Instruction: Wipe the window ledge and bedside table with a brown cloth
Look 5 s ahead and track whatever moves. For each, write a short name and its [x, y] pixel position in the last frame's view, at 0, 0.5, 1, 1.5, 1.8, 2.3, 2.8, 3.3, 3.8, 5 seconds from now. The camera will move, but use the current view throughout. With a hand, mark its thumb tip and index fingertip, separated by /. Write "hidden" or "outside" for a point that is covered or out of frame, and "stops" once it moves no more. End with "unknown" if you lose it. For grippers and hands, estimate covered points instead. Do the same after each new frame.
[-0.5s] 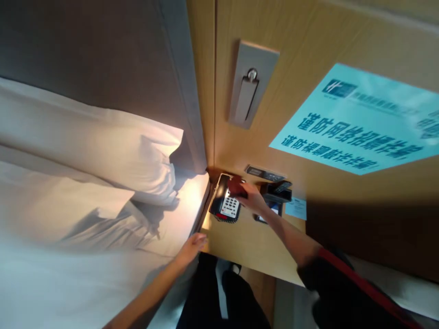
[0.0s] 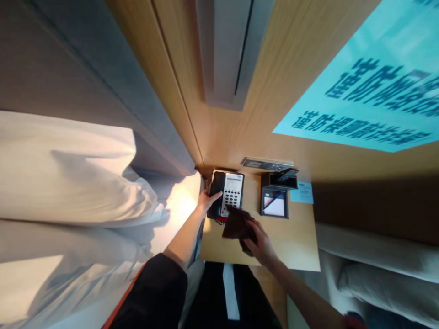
brown cloth: [238, 227] [245, 213] [214, 209] [293, 235] [293, 235] [293, 235] [290, 238] [297, 242] [288, 193] [318, 189]
black and silver corded telephone: [221, 203] [218, 201] [174, 273] [209, 302] [209, 308] [220, 200] [229, 189] stops
black organizer with notepad and remote: [276, 194] [276, 194] [276, 194] [276, 194] [276, 194] [276, 194] [276, 194] [278, 195] [285, 238] [280, 190]
small blue card: [303, 193] [303, 193] [303, 193] [303, 193] [303, 193] [303, 193] [303, 193] [303, 193] [303, 193] [299, 222]
right hand: [243, 239]/[243, 223] [245, 220]/[247, 205] [213, 221]/[208, 209] [251, 241]/[245, 229] [213, 240]/[208, 235] [248, 215]/[247, 203] [285, 233]/[284, 224] [288, 249]/[280, 237] [283, 200]/[282, 192] [309, 200]/[306, 193]

